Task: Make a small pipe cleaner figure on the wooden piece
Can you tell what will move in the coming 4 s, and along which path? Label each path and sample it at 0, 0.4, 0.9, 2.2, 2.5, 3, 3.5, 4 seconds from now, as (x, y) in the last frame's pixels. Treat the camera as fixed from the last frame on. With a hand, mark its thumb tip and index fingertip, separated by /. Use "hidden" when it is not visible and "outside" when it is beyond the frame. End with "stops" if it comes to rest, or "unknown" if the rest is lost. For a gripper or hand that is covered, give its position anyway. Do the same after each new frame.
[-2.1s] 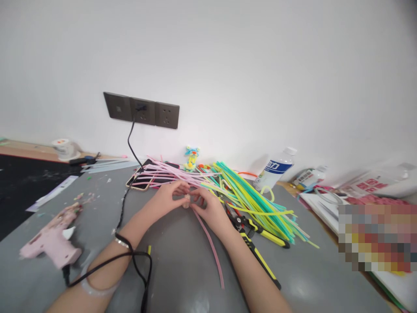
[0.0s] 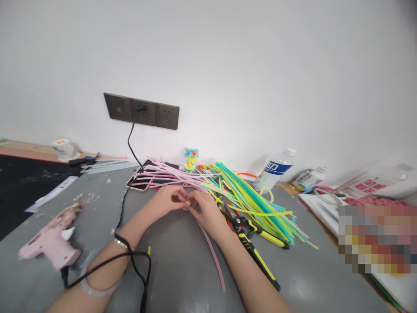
pink pipe cleaner: hidden hidden hidden (175, 191) (171, 175) (148, 170) (168, 170) (194, 184)
left hand: (189, 206)/(187, 203) (189, 206)/(186, 203) (189, 206)/(186, 204) (172, 191)/(173, 193) (175, 179)/(176, 181) (155, 163)/(161, 163) (187, 185)/(186, 187) (177, 176)/(172, 178)
right hand: (187, 206)/(187, 205) (187, 206)/(188, 205) (187, 205)/(187, 206) (199, 196)/(196, 192) (203, 193)/(200, 183) (205, 188)/(202, 180) (194, 197)/(189, 200) (206, 194)/(202, 204)

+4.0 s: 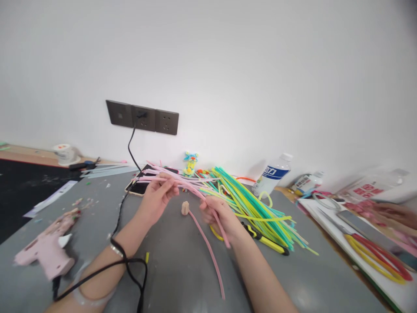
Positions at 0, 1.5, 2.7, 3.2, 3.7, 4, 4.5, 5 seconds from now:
pink pipe cleaner: (193, 189) (207, 189) (202, 205) (196, 215) (194, 199) (192, 193) (193, 190) (195, 189)
black and yellow cutters: (253, 235) (253, 235) (253, 235) (253, 235) (253, 235) (256, 247) (236, 248) (225, 230)
left hand: (176, 181)/(172, 182) (195, 200)/(200, 208) (196, 222)/(198, 224) (192, 232)/(191, 235) (196, 213)/(194, 216) (195, 206)/(192, 209) (191, 202)/(190, 206) (188, 201)/(186, 207)
right hand: (204, 199)/(200, 209) (207, 192)/(205, 190) (200, 201)/(204, 205) (227, 184)/(229, 189) (255, 261)/(254, 232) (263, 257)/(261, 237) (249, 262)/(220, 245) (230, 237)/(212, 227)

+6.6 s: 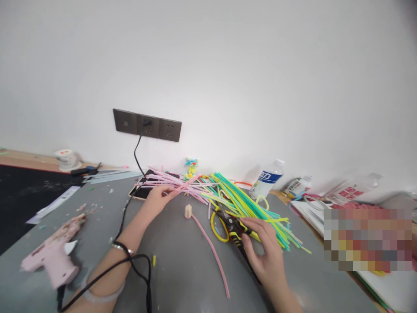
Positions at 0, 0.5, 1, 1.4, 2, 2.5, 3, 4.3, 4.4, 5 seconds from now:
pink pipe cleaner: (181, 188) (180, 192) (186, 186) (191, 183) (203, 185) stops
black and yellow cutters: (238, 232) (246, 220) stops
left hand: (178, 192)/(178, 195) (174, 194)/(175, 197) (180, 184)/(180, 187) (180, 184)/(178, 184) (190, 191)/(187, 195) (185, 187)/(183, 188) (186, 188)/(184, 191) (186, 186)/(183, 191) (189, 189)/(185, 195) (195, 199)/(195, 204)
right hand: (241, 231)/(238, 220) (195, 197)/(190, 196) (205, 188)/(203, 190) (207, 182)/(212, 173) (203, 185)/(199, 186) (203, 185)/(200, 186) (199, 187)/(198, 188) (202, 186)/(200, 190) (203, 185)/(201, 189) (205, 184)/(204, 188)

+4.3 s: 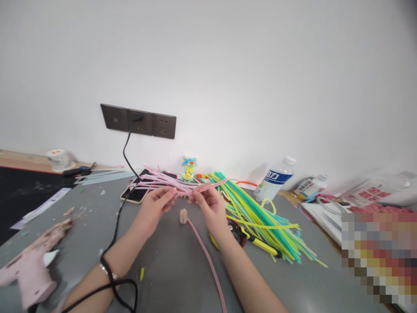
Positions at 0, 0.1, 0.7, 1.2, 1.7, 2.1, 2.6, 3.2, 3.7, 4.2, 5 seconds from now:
pink pipe cleaner: (197, 190) (197, 191) (198, 190) (197, 195) (198, 190) (199, 188) (195, 194) (188, 196) (196, 196) stops
left hand: (178, 191)/(177, 195) (182, 194)/(178, 200) (189, 206)/(189, 210) (178, 190)/(176, 192) (187, 200)/(185, 207) (185, 197)/(187, 204) (179, 191)/(177, 197) (193, 217)/(188, 223) (182, 192)/(180, 197) (184, 196)/(182, 201) (183, 196)/(182, 196)
right hand: (195, 191)/(195, 194) (197, 190)/(196, 194) (201, 188)/(200, 192) (194, 194)/(194, 196) (197, 191)/(196, 194) (200, 188)/(200, 191) (193, 194)/(191, 196) (188, 199)/(188, 200) (192, 196)/(194, 197) stops

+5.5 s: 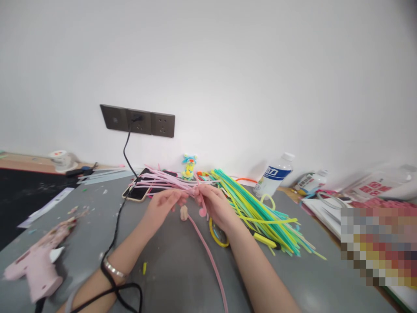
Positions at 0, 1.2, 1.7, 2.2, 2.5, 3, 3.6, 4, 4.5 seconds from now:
pink pipe cleaner: (197, 193) (188, 198) (184, 211) (188, 202) (187, 214) (191, 219) (189, 212) (180, 217) (188, 218)
left hand: (185, 194)/(187, 197) (184, 199)/(181, 205) (181, 195)/(182, 199) (186, 199)/(184, 206) (184, 197)/(183, 203) (184, 195)/(185, 202) (186, 208)/(185, 216) (187, 197)/(185, 205) (188, 199)/(186, 203)
right hand: (197, 188)/(193, 197) (187, 198)/(187, 204) (181, 200)/(181, 209) (187, 202)/(187, 209) (181, 204)/(184, 216) (185, 207)/(187, 212) (186, 212)/(188, 220) (181, 209)/(184, 217) (185, 209)/(185, 218)

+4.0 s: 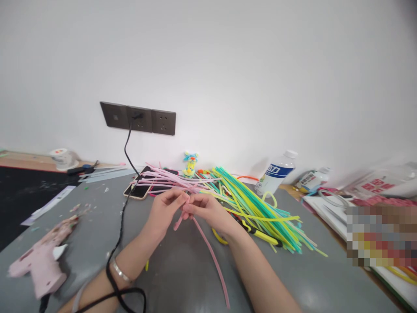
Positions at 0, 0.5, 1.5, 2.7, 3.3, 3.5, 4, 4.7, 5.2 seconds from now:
pink pipe cleaner: (182, 215) (190, 215) (186, 207) (190, 206) (192, 218) (182, 219) (189, 217) (182, 213) (180, 207)
left hand: (189, 194)/(186, 203) (190, 196)/(188, 200) (180, 187)/(178, 199) (186, 192)/(184, 197) (188, 200)/(186, 205) (190, 196)/(186, 203) (189, 195)/(187, 201) (187, 195)/(185, 203) (187, 192)/(185, 197)
right hand: (183, 207)/(186, 214) (186, 206)/(187, 215) (186, 211)/(186, 216) (186, 195)/(186, 202) (187, 202)/(191, 210) (187, 200)/(188, 206) (187, 200)/(190, 209) (186, 199)/(187, 202) (185, 197)/(185, 200)

